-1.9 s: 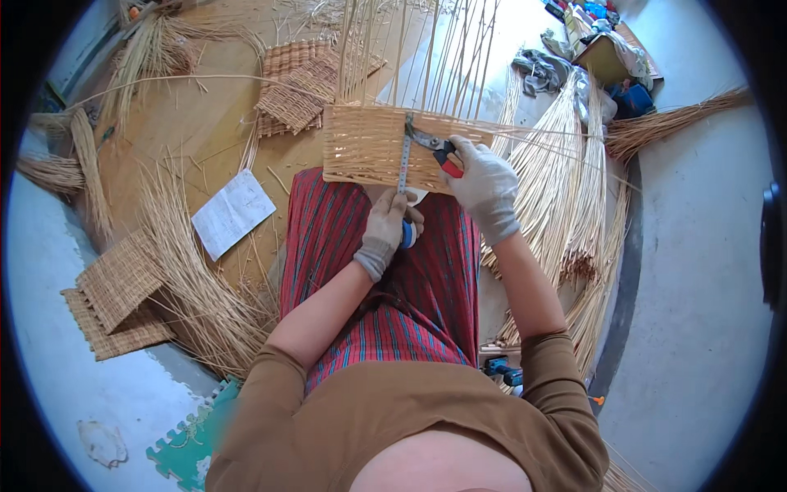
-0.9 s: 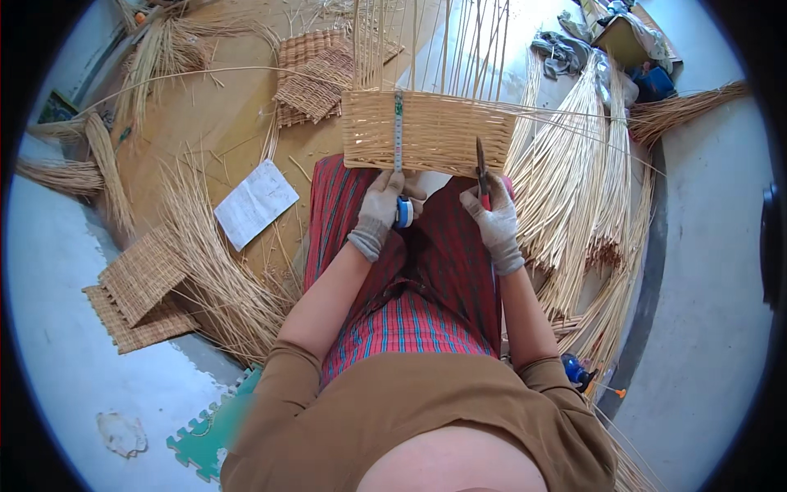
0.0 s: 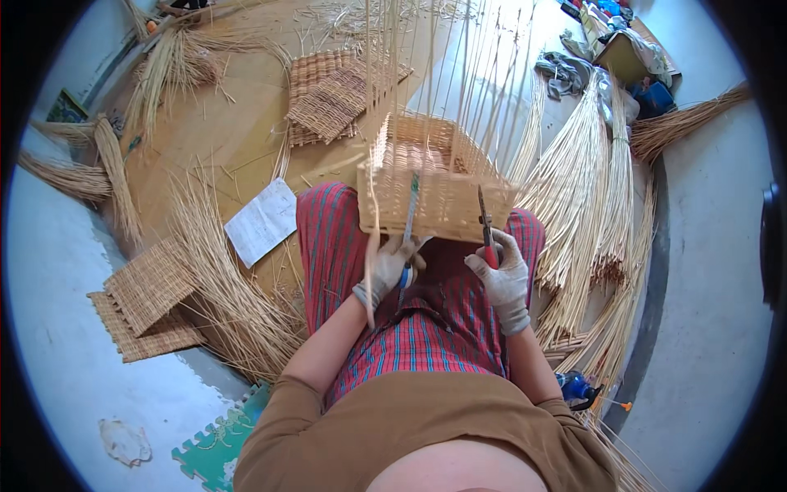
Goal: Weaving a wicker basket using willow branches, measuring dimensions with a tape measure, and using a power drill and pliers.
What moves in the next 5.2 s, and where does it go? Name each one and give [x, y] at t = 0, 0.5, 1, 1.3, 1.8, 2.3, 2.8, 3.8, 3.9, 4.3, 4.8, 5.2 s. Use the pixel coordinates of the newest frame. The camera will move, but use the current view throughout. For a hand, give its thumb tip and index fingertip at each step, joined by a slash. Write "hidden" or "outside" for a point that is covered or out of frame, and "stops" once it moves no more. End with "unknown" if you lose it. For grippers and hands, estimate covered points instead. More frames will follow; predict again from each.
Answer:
blue and white tape measure: [406, 276] hidden hidden hidden [332, 229] hidden hidden hidden hidden hidden hidden hidden
red-handled pruning shears: [487, 234] [425, 193] [405, 178] [424, 152] [394, 159] [460, 242] [447, 224] [485, 244] [490, 242] [498, 235] [497, 234] [504, 244]
long willow strand: [371, 264] [371, 264] [371, 264] [371, 264] [247, 209] hidden hidden hidden hidden hidden hidden hidden
bunch of thin willow strand ends: [572, 182] [572, 182] [572, 182] [572, 182] [572, 182] [572, 182] [572, 182] [572, 182] [572, 182] [563, 200] [561, 195] [550, 190]
left hand: [410, 241]/[419, 243] [350, 186]/[345, 175] [372, 203]/[368, 189] [339, 190]/[339, 173] [309, 189]/[321, 189] [265, 272]/[259, 265] [427, 187]/[428, 172] [452, 170]/[446, 170] [455, 186]/[451, 184] [483, 191]/[480, 187] [485, 192]/[481, 189] [479, 195]/[494, 186]
right hand: [468, 257]/[489, 233] [438, 219]/[448, 175] [418, 204]/[426, 160] [453, 163]/[442, 132] [425, 154]/[421, 148] [450, 265]/[449, 257] [438, 240]/[439, 241] [473, 262]/[470, 268] [476, 262]/[472, 267] [483, 249]/[480, 254] [483, 250]/[481, 253] [487, 262]/[484, 264]

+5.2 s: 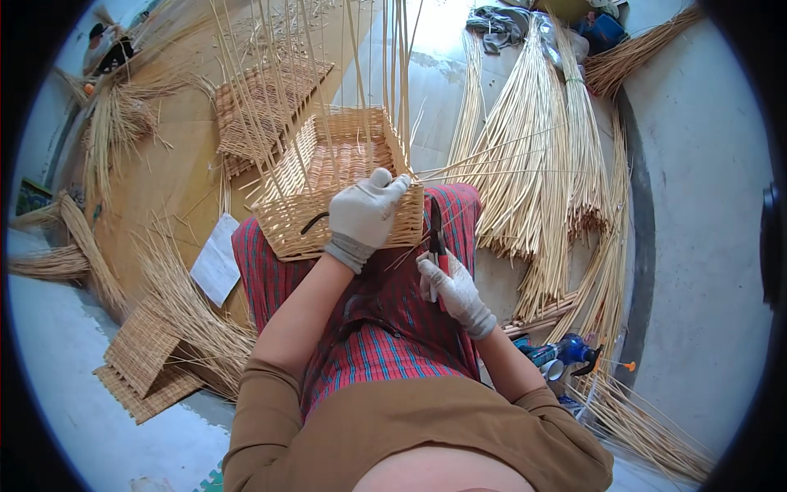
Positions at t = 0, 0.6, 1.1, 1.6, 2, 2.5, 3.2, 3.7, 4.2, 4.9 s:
wicker basket with upright stakes: [339, 184] [340, 191] [345, 201] [345, 201] [345, 201] [345, 201] [343, 220] stops
blue and white tape measure: hidden hidden [402, 344] [392, 335] [403, 297] [403, 293] hidden hidden hidden hidden
red-handled pruning shears: [438, 239] [443, 242] [419, 282] [555, 240] [515, 239] [510, 241] [487, 260] [418, 248] [427, 211] [422, 213]
bunch of thin willow strand ends: [473, 167] [469, 161] [502, 141] [502, 141] [502, 141] [502, 141] [473, 214] [442, 224] [453, 234] [456, 236]
left hand: [391, 195]/[406, 180] [405, 182]/[407, 178] [442, 306]/[433, 264] [405, 303]/[412, 307] [390, 253]/[401, 248] [394, 252]/[392, 230] [402, 236]/[398, 227] [345, 273]/[342, 268] [453, 297]/[454, 283] [478, 232]/[471, 234]
right hand: [420, 264]/[422, 264] [423, 265]/[423, 256] [417, 317]/[413, 308] [536, 239]/[518, 230] [488, 254]/[478, 246] [485, 255]/[479, 245] [458, 279]/[477, 244] [430, 271]/[443, 215] [458, 191]/[434, 170] [440, 203]/[437, 191]

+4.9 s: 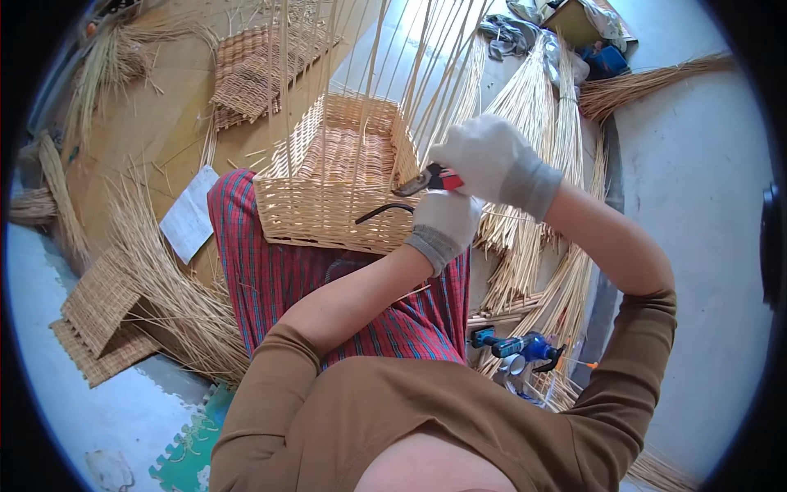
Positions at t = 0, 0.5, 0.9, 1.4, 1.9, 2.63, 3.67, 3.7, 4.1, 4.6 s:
blue and white tape measure: hidden hidden hidden hidden hidden [471, 231] hidden hidden hidden [431, 256]
red-handled pruning shears: [433, 178] [472, 181] [459, 180] [454, 172] [448, 173] [474, 191] [501, 222] [500, 225] [505, 219] [516, 206]
bunch of thin willow strand ends: [458, 206] [457, 209] [462, 208] [465, 193] [454, 202] [461, 208] [238, 223] [238, 223] hidden hidden
left hand: [474, 209]/[466, 212] [506, 230]/[508, 226] [501, 226]/[502, 221] [501, 209]/[499, 209] [509, 215]/[506, 215] [522, 232]/[523, 228] [232, 251]/[236, 237] [193, 245]/[195, 232] [207, 290]/[198, 286] [420, 218]/[421, 188]
right hand: [451, 172]/[451, 160] [501, 174]/[492, 156] [478, 157]/[470, 158] [477, 150]/[470, 150] [465, 154]/[459, 151] [499, 198]/[487, 168] [488, 222]/[498, 210] [483, 231]/[491, 219] [482, 191]/[502, 176] [409, 262]/[419, 220]

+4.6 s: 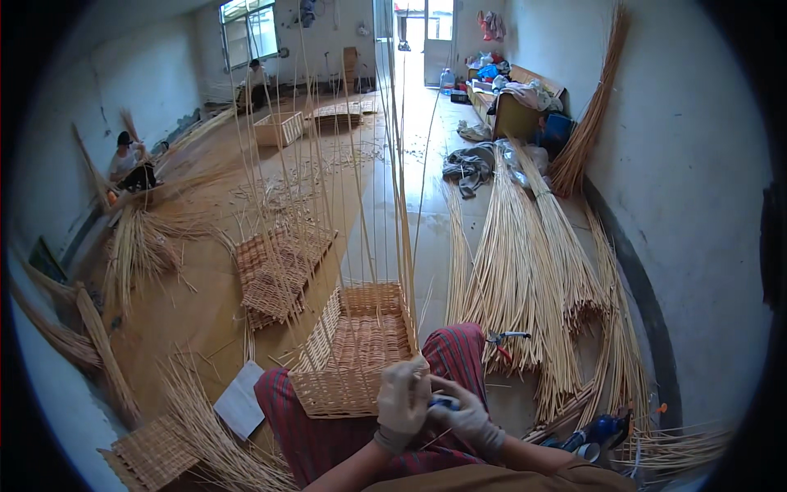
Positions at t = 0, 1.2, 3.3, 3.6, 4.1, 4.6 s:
wicker basket with upright stakes: [354, 353] [394, 343] [360, 364] [359, 364] [361, 363] [368, 362]
blue and white tape measure: [444, 403] [424, 377] [360, 434] [370, 444] [370, 445] [358, 370]
left hand: [424, 380]/[415, 358] [338, 337]/[332, 326] [312, 386]/[308, 371] [312, 386]/[312, 373] [310, 385]/[309, 371] [327, 362]/[324, 367]
right hand: [429, 413]/[430, 379] [406, 378]/[411, 363] [348, 418]/[352, 433] [356, 426]/[360, 438] [359, 426]/[364, 439] [341, 349]/[347, 347]

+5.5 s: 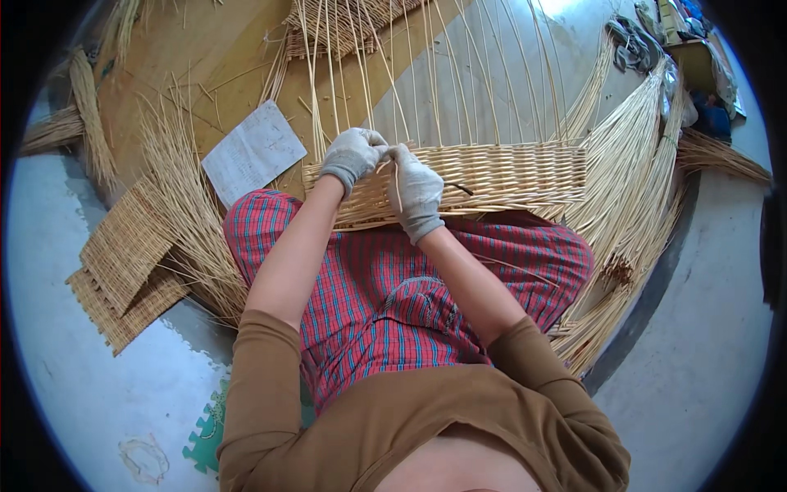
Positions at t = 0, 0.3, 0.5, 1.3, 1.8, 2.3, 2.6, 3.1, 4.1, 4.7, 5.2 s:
blue and white tape measure: hidden hidden hidden [451, 295] [456, 280] [434, 282] [432, 282] [443, 296] [451, 283] [414, 293] [413, 285]
left hand: [389, 151]/[383, 151] [387, 149]/[381, 148] [386, 141]/[384, 140] [443, 269]/[447, 258] [373, 167]/[367, 151] [393, 178]/[395, 143] [393, 179]/[393, 145] [391, 193]/[394, 158] [386, 184]/[388, 149] [384, 176]/[393, 146] [352, 159]/[348, 129]
right hand: [397, 162]/[394, 157] [384, 173]/[383, 167] [361, 248]/[359, 243] [421, 273]/[428, 220] [452, 241]/[441, 250] [436, 250]/[431, 258] [436, 251]/[432, 260] [444, 263]/[434, 269] [456, 259]/[448, 265] [409, 260]/[402, 267] [413, 255]/[406, 262]

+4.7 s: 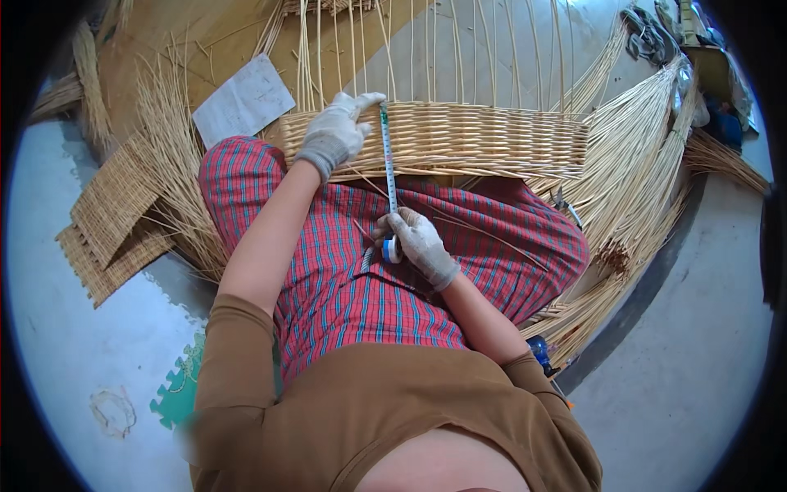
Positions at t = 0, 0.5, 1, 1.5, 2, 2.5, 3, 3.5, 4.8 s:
wicker basket with upright stakes: [437, 141] [435, 139] [436, 137] [432, 138] [444, 140] [457, 148] [440, 106] [412, 102] [451, 68]
blue and white tape measure: [392, 250] [393, 243] [341, 251] [351, 244] [345, 243] [375, 213] [397, 213] [404, 212] [524, 192]
left hand: [367, 124]/[379, 95] [335, 106]/[333, 76] [306, 128]/[305, 98] [311, 125]/[320, 108] [302, 129]/[296, 113] [329, 151]/[316, 133] [391, 244]/[376, 213] [398, 217]/[374, 171] [351, 46]/[340, 24]
right hand: [389, 213]/[381, 222] [395, 210]/[388, 218] [333, 217]/[327, 229] [344, 216]/[340, 227] [343, 215]/[334, 224] [388, 183]/[373, 179] [412, 181]/[400, 167] [430, 179]/[418, 158] [555, 178]/[546, 163]

